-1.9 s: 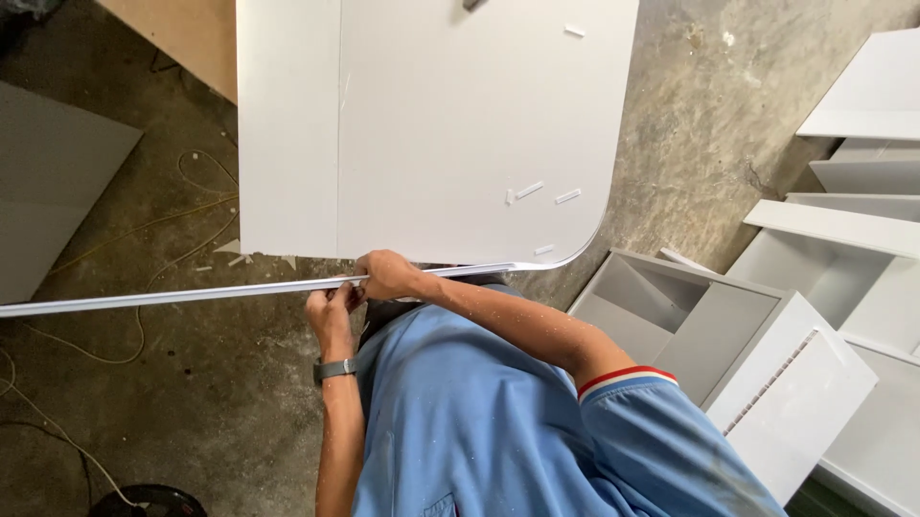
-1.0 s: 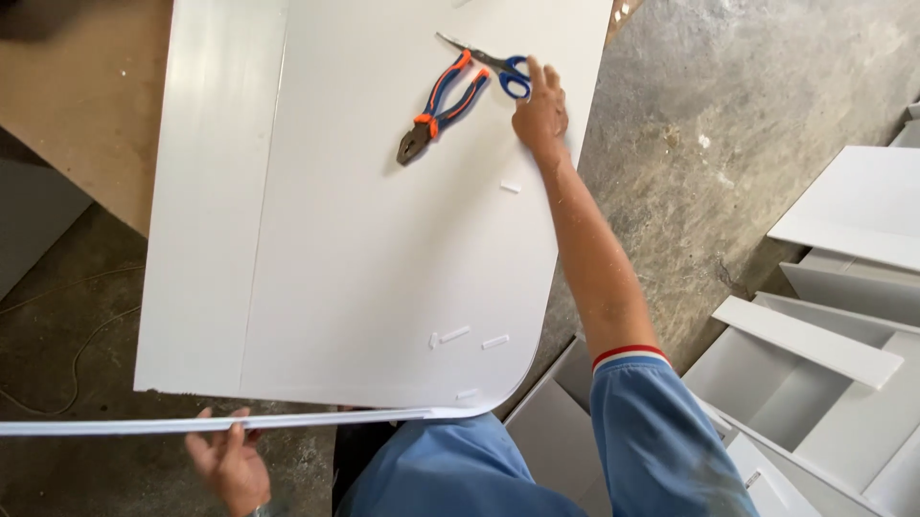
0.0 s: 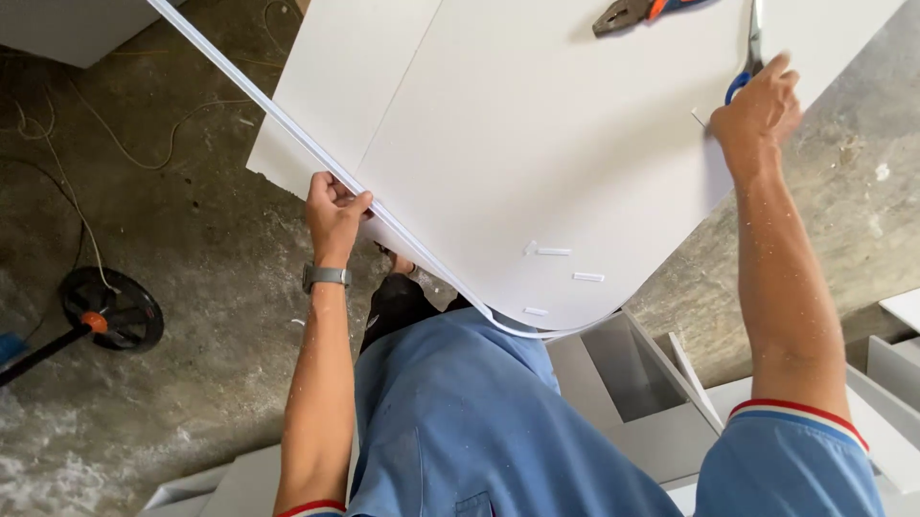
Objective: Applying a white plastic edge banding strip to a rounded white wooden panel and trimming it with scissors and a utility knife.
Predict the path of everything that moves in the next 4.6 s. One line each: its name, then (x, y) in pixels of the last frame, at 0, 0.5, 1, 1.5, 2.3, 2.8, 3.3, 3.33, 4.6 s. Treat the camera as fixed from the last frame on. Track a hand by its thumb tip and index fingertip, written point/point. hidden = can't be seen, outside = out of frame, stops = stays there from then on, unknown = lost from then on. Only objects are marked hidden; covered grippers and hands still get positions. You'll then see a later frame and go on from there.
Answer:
white plastic edge banding strip: (331, 164) (305, 161) (305, 150) (299, 149) (293, 160) (299, 160) (286, 162) (286, 160) (278, 179)
blue-handled scissors: (752, 60) (552, 284) (330, 357) (336, 287) (348, 281) (352, 288) (348, 285) (347, 286) (366, 276)
left hand: (368, 196)/(347, 180) (354, 182)/(313, 163) (368, 193)/(371, 194) (361, 199)/(365, 201) (351, 207)/(360, 207) (351, 206)/(362, 200) (347, 210)/(349, 205) (346, 210)/(349, 205) (344, 218)/(351, 218)
right hand: (732, 119)/(778, 69) (547, 310)/(549, 260) (306, 380)/(324, 338) (343, 305)/(328, 284) (380, 300)/(341, 280) (379, 303)/(341, 282) (377, 295)/(340, 284) (378, 296)/(339, 283) (374, 297)/(349, 268)

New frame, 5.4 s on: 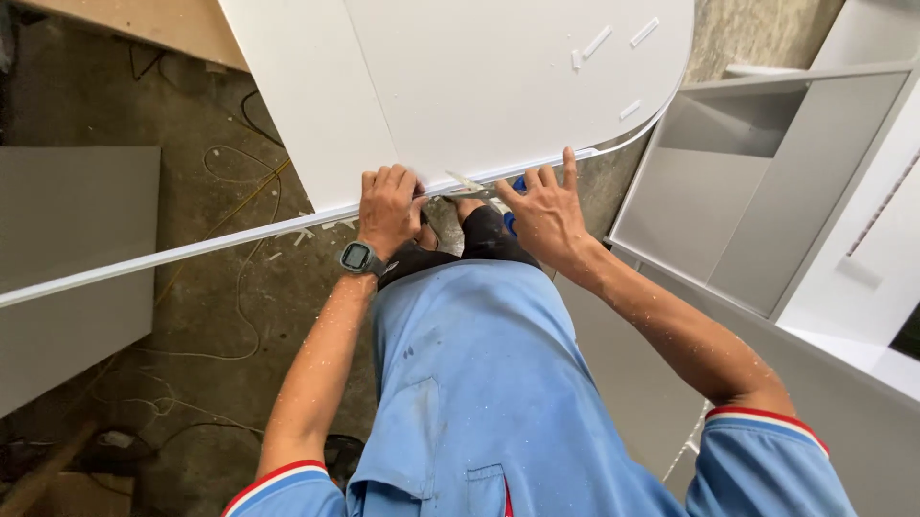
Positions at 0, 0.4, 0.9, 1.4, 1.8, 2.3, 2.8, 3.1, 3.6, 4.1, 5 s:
white plastic edge banding strip: (342, 213) (343, 213) (343, 216) (343, 214) (337, 216) (338, 213) (342, 212) (340, 214) (335, 213) (365, 208) (390, 216)
blue-handled scissors: (492, 194) (485, 202) (470, 218) (479, 211) (475, 210) (501, 268) (473, 236) (497, 196) (487, 168) (482, 153) (450, 135)
left hand: (423, 200)/(417, 191) (425, 202)/(417, 193) (422, 201)/(416, 198) (418, 193)/(414, 193) (416, 198)/(415, 192) (417, 200)/(415, 192) (418, 198)/(418, 193) (416, 198)/(417, 193) (415, 194)/(408, 193) (421, 198)/(419, 205) (442, 202)/(417, 190)
right hand: (516, 226)/(501, 182) (501, 235)/(490, 195) (496, 243)/(486, 206) (480, 224)/(489, 198) (495, 233)/(492, 202) (485, 269)/(495, 254) (500, 224)/(464, 254) (508, 232)/(510, 189) (514, 186)/(492, 156) (508, 164)/(482, 150) (482, 125)/(468, 136)

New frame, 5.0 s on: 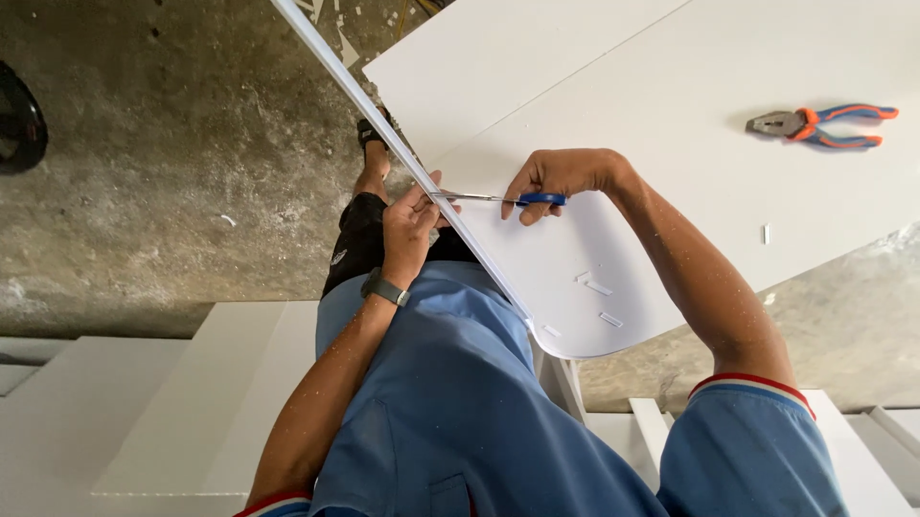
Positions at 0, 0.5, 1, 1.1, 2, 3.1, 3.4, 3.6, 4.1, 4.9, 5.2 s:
white plastic edge banding strip: (402, 151) (409, 152) (423, 139) (425, 143) (467, 83) (328, 46) (427, 45) (446, 46) (478, 46) (481, 45) (459, 52)
blue-handled scissors: (506, 198) (505, 193) (523, 196) (542, 184) (606, 172) stops
black and blue utility knife: hidden hidden hidden hidden hidden hidden hidden hidden outside (488, 216) (481, 212)
left hand: (436, 205)/(439, 173) (440, 199)/(444, 169) (451, 196)/(462, 167) (454, 192)/(461, 170) (487, 138)/(479, 162) (381, 148)/(378, 148) (469, 117)/(446, 136) (483, 108)/(461, 124) (504, 115)/(479, 129) (491, 150)/(495, 154) (474, 135)/(482, 146)
right hand: (525, 229)/(508, 215) (530, 220)/(509, 189) (530, 230)/(512, 215) (528, 223)/(538, 187) (604, 257)/(639, 241) unknown

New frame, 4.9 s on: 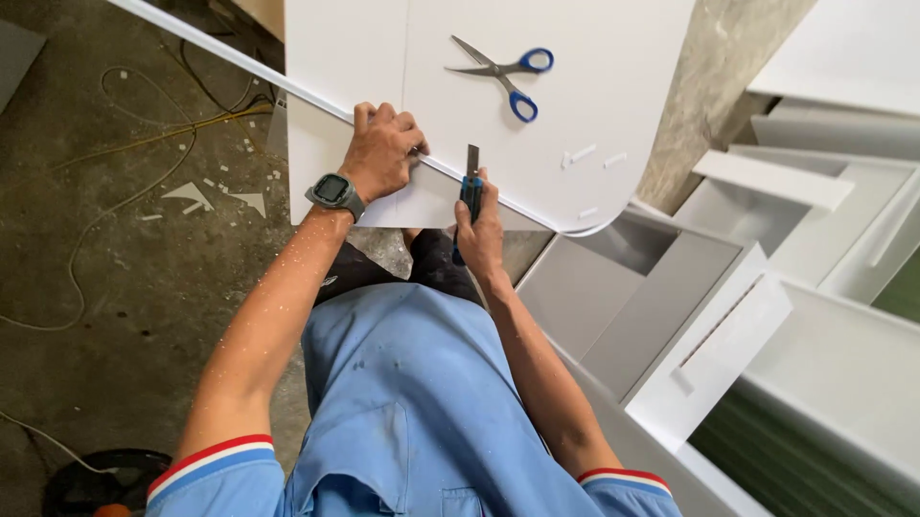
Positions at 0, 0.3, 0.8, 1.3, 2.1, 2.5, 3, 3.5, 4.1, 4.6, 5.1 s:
white plastic edge banding strip: (338, 111) (333, 133) (329, 151) (337, 161) (340, 162) stops
black and blue utility knife: (469, 198) (461, 201) (453, 208) (450, 211) (420, 213) (417, 217) (416, 207) (416, 219) (417, 208) stops
left hand: (421, 159)/(426, 159) (401, 165)/(414, 166) (392, 180)/(407, 174) (409, 184)/(420, 185) stops
right hand: (459, 203)/(478, 177) (452, 215)/(469, 190) (446, 225)/(464, 198) (442, 227)/(462, 202) (409, 231)/(427, 224) (404, 235)/(420, 235) (407, 233)/(420, 224) (406, 242)/(419, 232) (406, 231)/(420, 223) (412, 237)/(419, 223) (403, 239)/(420, 226)

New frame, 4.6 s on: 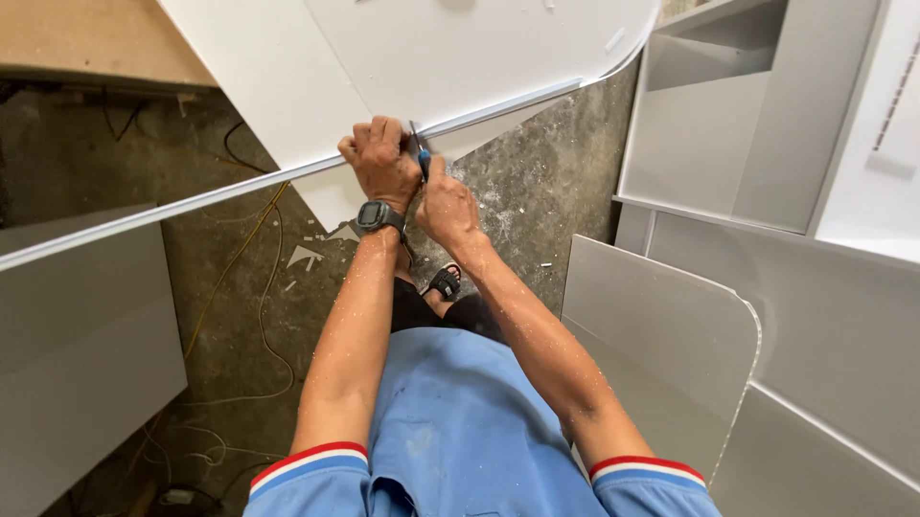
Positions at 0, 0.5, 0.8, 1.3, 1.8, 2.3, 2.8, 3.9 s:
white plastic edge banding strip: (328, 164) (331, 161) (332, 160) (331, 160) (332, 162) (329, 166) (337, 165) (347, 164)

